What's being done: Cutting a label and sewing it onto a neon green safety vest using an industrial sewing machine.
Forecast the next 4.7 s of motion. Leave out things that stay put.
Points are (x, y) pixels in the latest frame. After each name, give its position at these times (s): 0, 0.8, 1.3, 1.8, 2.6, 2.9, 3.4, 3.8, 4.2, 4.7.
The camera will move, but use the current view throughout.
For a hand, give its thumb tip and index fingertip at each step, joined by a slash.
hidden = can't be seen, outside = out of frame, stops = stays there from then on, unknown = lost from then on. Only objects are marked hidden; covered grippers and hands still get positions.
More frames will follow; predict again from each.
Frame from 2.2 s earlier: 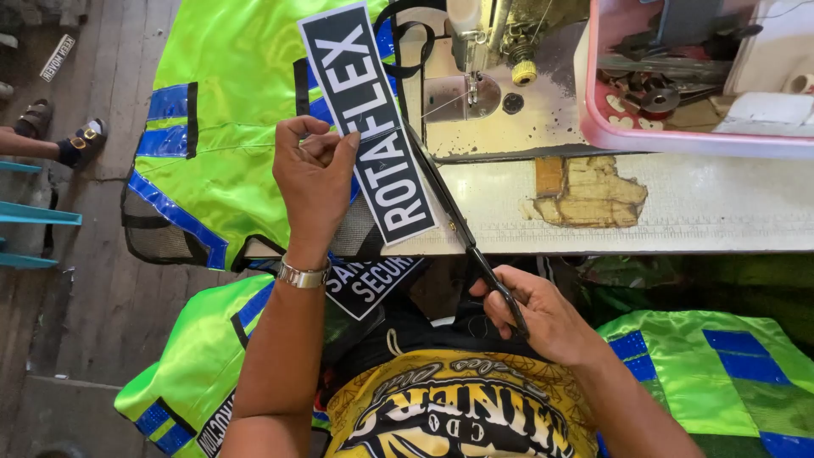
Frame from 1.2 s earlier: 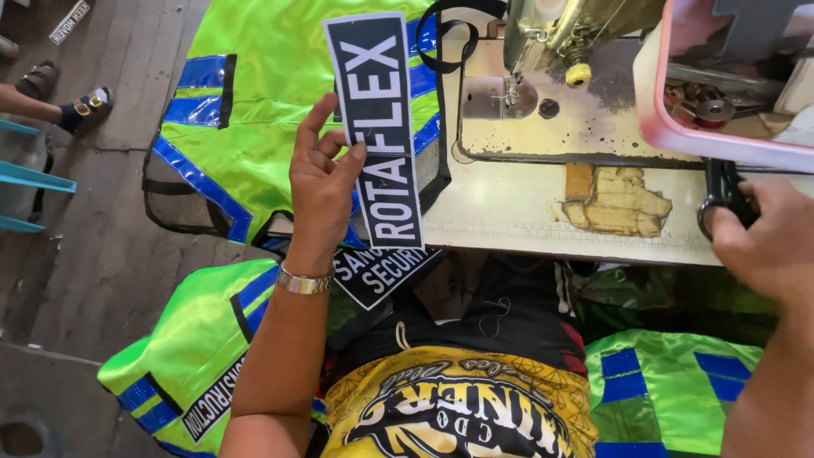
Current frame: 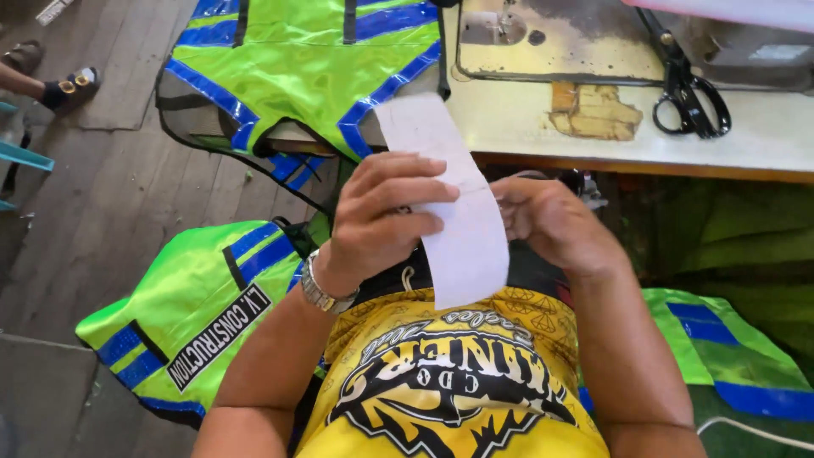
black and white ROTAFLEX label: (460, 197) (415, 232) (428, 252) (463, 242) (473, 262) (464, 248) (452, 245) (437, 233) (442, 198) (465, 228)
left hand: (452, 214)/(441, 233) (414, 244)/(403, 197) (437, 257)/(417, 178) (457, 264)/(450, 179) (456, 277)/(492, 214) (457, 258)/(470, 185) (444, 253)/(465, 184) (430, 243)/(450, 183) (434, 222)/(445, 207) (419, 223)/(435, 247)
right hand: (546, 199)/(484, 197) (512, 188)/(507, 198) (427, 250)/(438, 241) (508, 216)/(520, 204) (539, 189)/(543, 192) (549, 223)/(559, 197) (548, 179)/(553, 193) (562, 181)/(558, 186) (504, 182)/(502, 202) (496, 200)/(485, 203)

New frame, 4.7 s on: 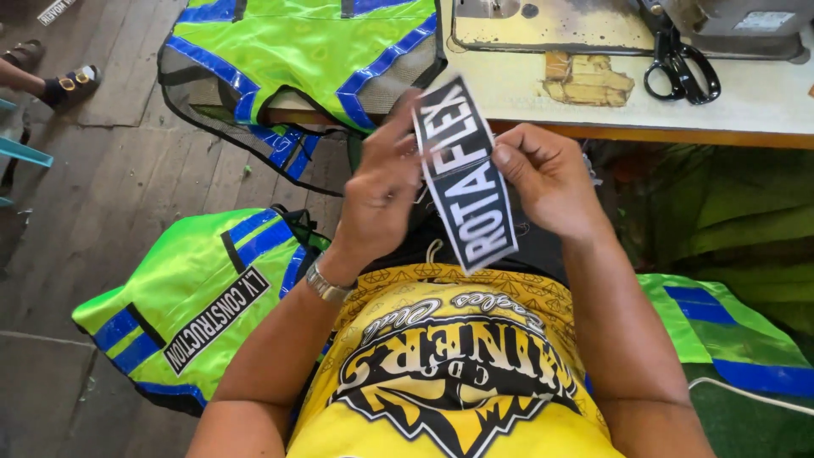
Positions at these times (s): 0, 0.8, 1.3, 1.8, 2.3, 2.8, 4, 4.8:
black and white ROTAFLEX label: (463, 176) (450, 157) (420, 126) (421, 129) (418, 113) (441, 150) (473, 168) (447, 192)
left hand: (418, 167)/(434, 191) (447, 172)/(447, 177) (412, 142)/(416, 139) (416, 157)/(420, 129) (409, 149)/(410, 120) (421, 157)/(420, 165) (434, 155)/(433, 166) (422, 192)/(425, 187)
right hand: (494, 149)/(483, 154) (482, 135)/(479, 164) (439, 190)/(447, 169) (453, 169)/(458, 169) (433, 177)/(450, 123) (460, 144)/(457, 174) (472, 159)/(458, 154) (611, 89)/(568, 114)

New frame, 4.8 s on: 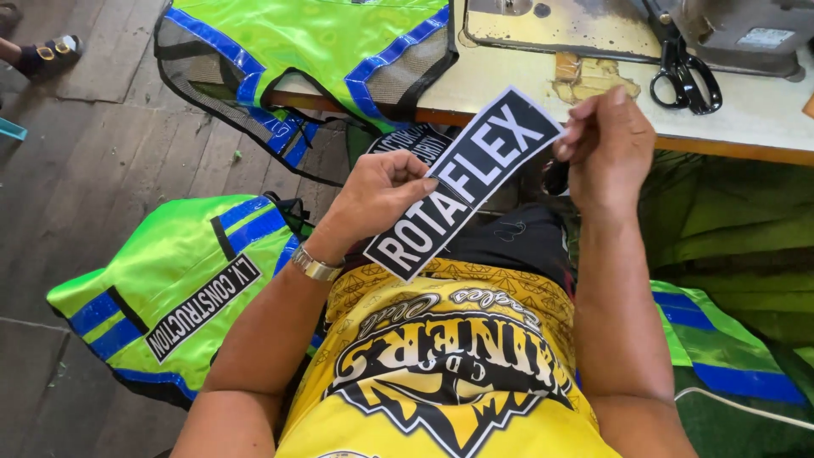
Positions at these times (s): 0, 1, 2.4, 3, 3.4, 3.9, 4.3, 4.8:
black and white ROTAFLEX label: (458, 186) (423, 158) (412, 139) (412, 154) (415, 184) (380, 132) (356, 117) (380, 117)
left hand: (433, 184)/(435, 179) (399, 159)/(393, 160) (392, 145)/(387, 154) (405, 183)/(400, 183) (405, 200)/(381, 115) (361, 144)/(359, 138) (353, 133)/(353, 136) (370, 134)/(353, 106)
right hand: (627, 92)/(581, 115) (533, 104)/(505, 96) (463, 165)/(449, 160) (458, 157)/(456, 171) (450, 170)/(445, 184) (563, 149)/(450, 144) (480, 112)/(477, 115) (452, 150)/(440, 156)

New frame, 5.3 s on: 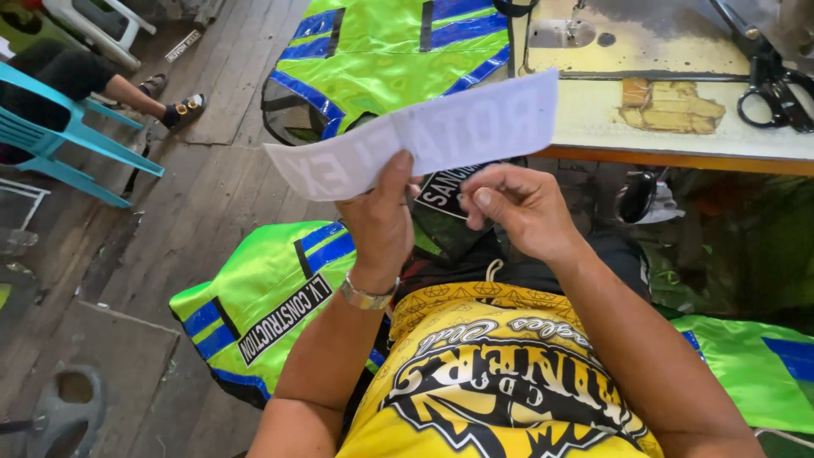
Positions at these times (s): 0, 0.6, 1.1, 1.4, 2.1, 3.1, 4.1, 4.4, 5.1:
black and white ROTAFLEX label: (413, 140) (480, 147) (289, 138) (245, 119) (378, 160) (435, 201) (425, 189) (454, 206) (450, 213)
left hand: (402, 161)/(397, 146) (443, 177)/(447, 204) (250, 176)/(238, 171) (218, 162)/(237, 184) (327, 202)/(313, 185) (343, 192)/(411, 146) (411, 155)/(429, 165) (438, 165)/(451, 191) (438, 172)/(448, 203)
right hand: (475, 194)/(467, 198) (461, 175)/(465, 190) (435, 205)/(439, 215) (442, 202)/(447, 217) (498, 152)/(482, 160) (449, 173)/(453, 155) (508, 151)/(495, 186) (473, 188)/(479, 210) (499, 164)/(493, 188)

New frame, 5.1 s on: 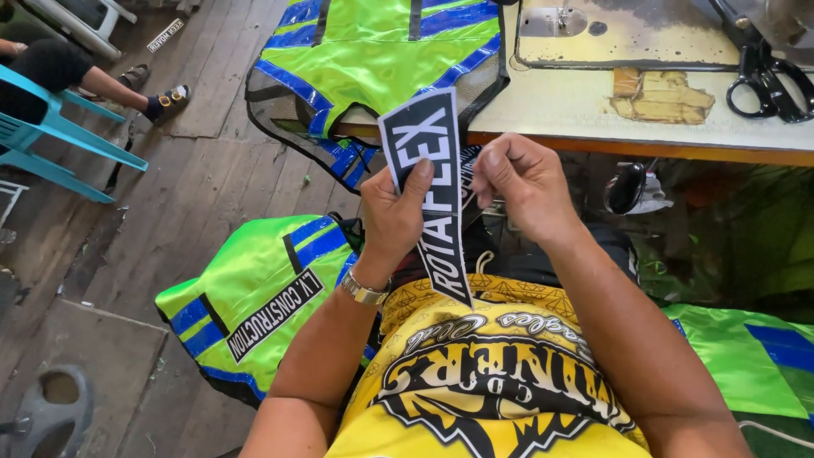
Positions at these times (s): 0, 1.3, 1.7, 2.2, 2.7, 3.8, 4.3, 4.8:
black and white ROTAFLEX label: (435, 201) (448, 209) (439, 205) (445, 209) (441, 203) (464, 210) (455, 226) (480, 243)
left hand: (422, 160)/(433, 191) (448, 165)/(454, 201) (435, 159)/(446, 190) (439, 161)/(451, 192) (426, 161)/(444, 188) (289, 91)/(322, 104) (457, 169)/(463, 174) (483, 191)/(490, 195)
right hand: (484, 151)/(479, 176) (485, 163)/(474, 174) (577, 134)/(562, 154) (482, 165)/(472, 171) (487, 158)/(477, 173) (472, 187)/(482, 201) (494, 160)/(496, 143) (496, 164)/(494, 156)

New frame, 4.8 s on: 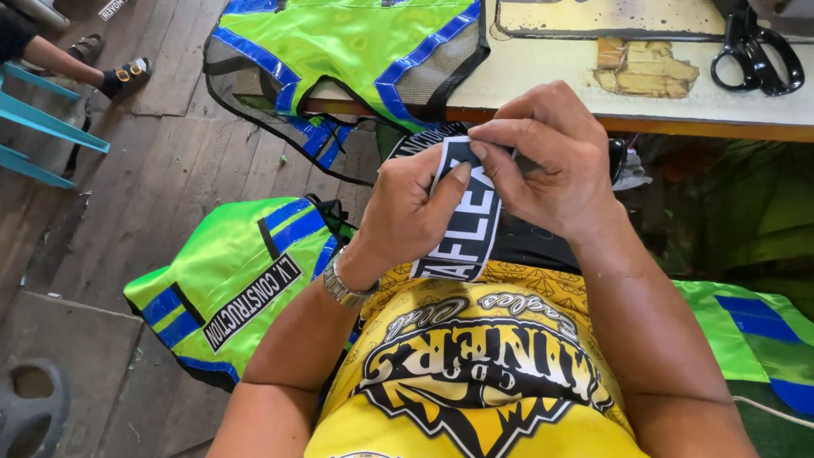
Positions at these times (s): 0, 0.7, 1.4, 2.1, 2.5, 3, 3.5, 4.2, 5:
black and white ROTAFLEX label: (463, 226) (465, 222) (460, 228) (473, 228) (442, 162) (427, 135) (429, 135) (424, 126) (437, 152)
left hand: (466, 170)/(473, 174) (465, 168)/(479, 170) (460, 173)/(481, 137) (470, 183)/(485, 160) (419, 95)/(427, 62) (415, 129)/(425, 174) (463, 163)/(461, 193) (458, 148)/(455, 146) (476, 187)/(471, 187)
right hand: (480, 140)/(477, 131) (540, 129)/(538, 143) (501, 153)/(505, 135) (552, 113)/(542, 148) (463, 180)/(448, 195) (582, 99)/(552, 146) (489, 150)/(500, 188) (477, 167)/(487, 153) (631, 85)/(623, 105)

